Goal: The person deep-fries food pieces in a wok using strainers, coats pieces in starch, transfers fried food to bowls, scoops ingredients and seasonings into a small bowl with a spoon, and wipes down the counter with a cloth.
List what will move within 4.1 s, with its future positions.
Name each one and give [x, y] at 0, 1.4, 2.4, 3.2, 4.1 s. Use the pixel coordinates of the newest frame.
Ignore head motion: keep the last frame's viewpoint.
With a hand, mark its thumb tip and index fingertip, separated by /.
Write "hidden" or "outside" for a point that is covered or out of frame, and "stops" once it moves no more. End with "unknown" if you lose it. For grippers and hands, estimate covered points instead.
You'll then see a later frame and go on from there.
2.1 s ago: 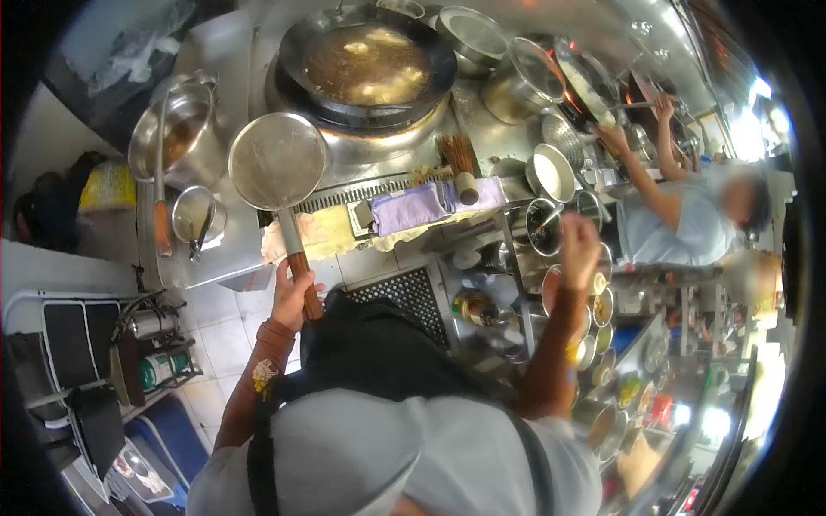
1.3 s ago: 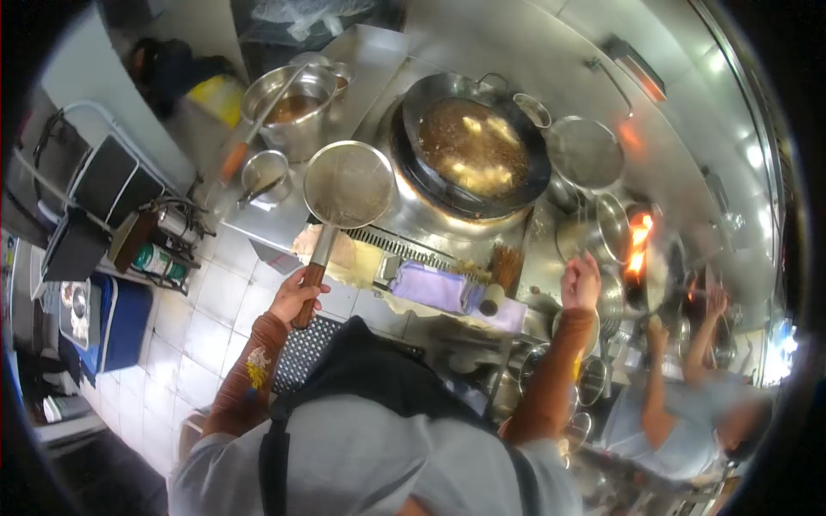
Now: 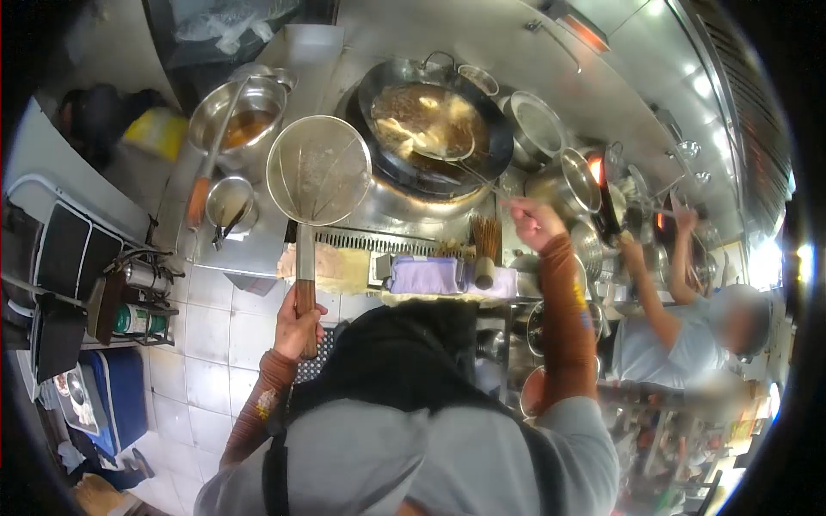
large mesh strainer with wooden handle: [319, 170] [444, 125] [500, 128] [453, 138] [477, 156]
wire skimmer with metal handle: [440, 137] [468, 115] [571, 139] [589, 185] [589, 185]
batch of fried food pieces: [423, 132] [470, 117] [462, 124] [430, 116] [448, 132]
left hand: [317, 313]/[306, 282] [396, 274]/[373, 241] [428, 189]/[432, 187] [421, 140]/[426, 138] [386, 176]/[399, 176]
right hand: [516, 203]/[510, 201] [535, 207]/[528, 199] [565, 238]/[563, 231] outside outside

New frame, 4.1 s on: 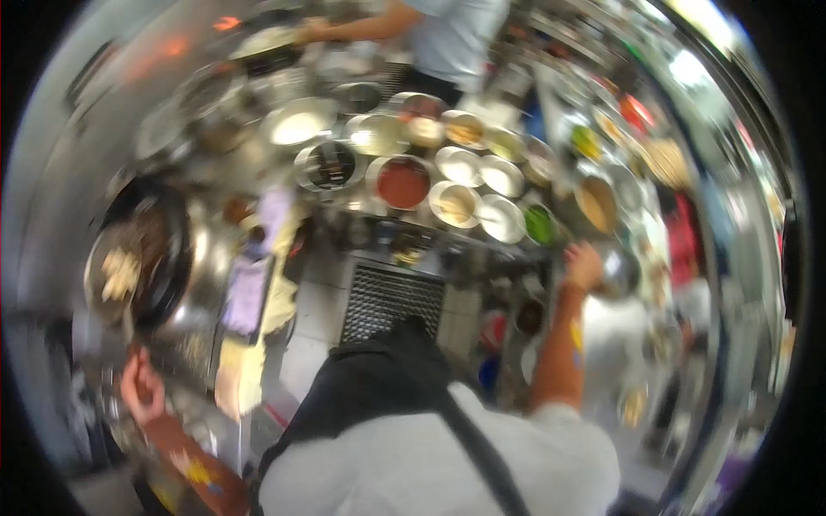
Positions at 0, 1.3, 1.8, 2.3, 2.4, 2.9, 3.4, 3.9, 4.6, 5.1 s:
large mesh strainer with wooden handle: [119, 271] [120, 273] [73, 300] [107, 390] [145, 385] [203, 371] hidden hidden hidden hidden
large steel mixing bowl: [610, 271] [350, 176] [114, 267] [143, 264] [198, 239] [588, 265] [637, 294] [630, 302] stops
batch of fried food pieces: [119, 273] [120, 271] [89, 299] [141, 281] [185, 247] [567, 256] [632, 291] [625, 300] stops
left hand: [131, 361]/[133, 346] [133, 346]/[139, 337] [149, 401]/[129, 385] [225, 443]/[205, 433] [252, 434]/[238, 428] [242, 380]/[221, 375] [464, 272]/[468, 249] [558, 251]/[566, 246] [575, 346]/[583, 347] [555, 387]/[561, 384]
right hand: [583, 249]/[576, 249] [385, 224]/[386, 237] [131, 271]/[135, 278] [181, 271]/[182, 275] [245, 255]/[247, 260] [604, 314]/[600, 315] [638, 321]/[629, 319] [611, 413]/[608, 418] [562, 440]/[567, 451] [568, 443]/[576, 456]

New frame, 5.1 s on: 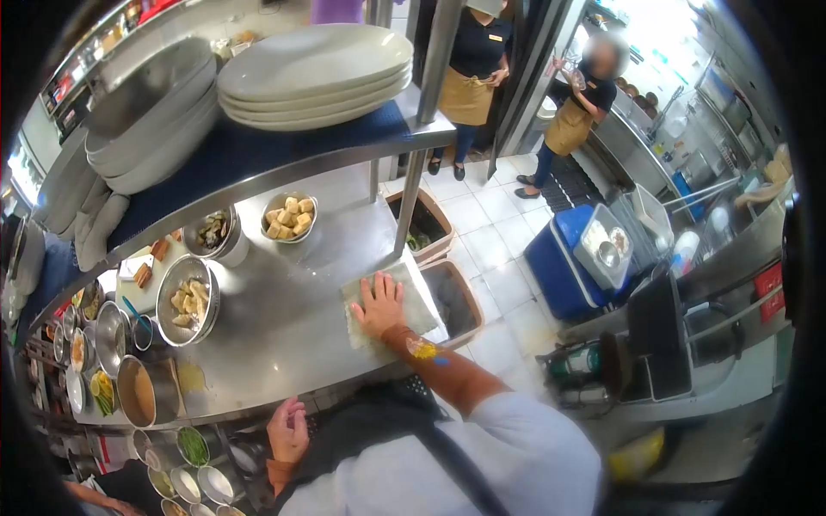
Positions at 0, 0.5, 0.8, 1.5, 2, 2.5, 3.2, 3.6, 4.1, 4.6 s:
left hand: [298, 413]/[293, 399] [321, 407]/[317, 393] [321, 410]/[317, 396] [345, 421]/[340, 413] [379, 380]/[373, 375] [371, 354]/[362, 350] [371, 350]/[364, 347] [367, 352]/[362, 349] [367, 358]/[365, 355] [359, 386]/[357, 385]
right hand: [356, 306]/[367, 279] [355, 308]/[366, 281] [355, 309]/[366, 282] [361, 317]/[365, 287] [360, 315]/[363, 287] [357, 317]/[357, 291] [359, 314]/[359, 286] [358, 314]/[358, 286] [359, 313]/[355, 290] [372, 363]/[372, 343]

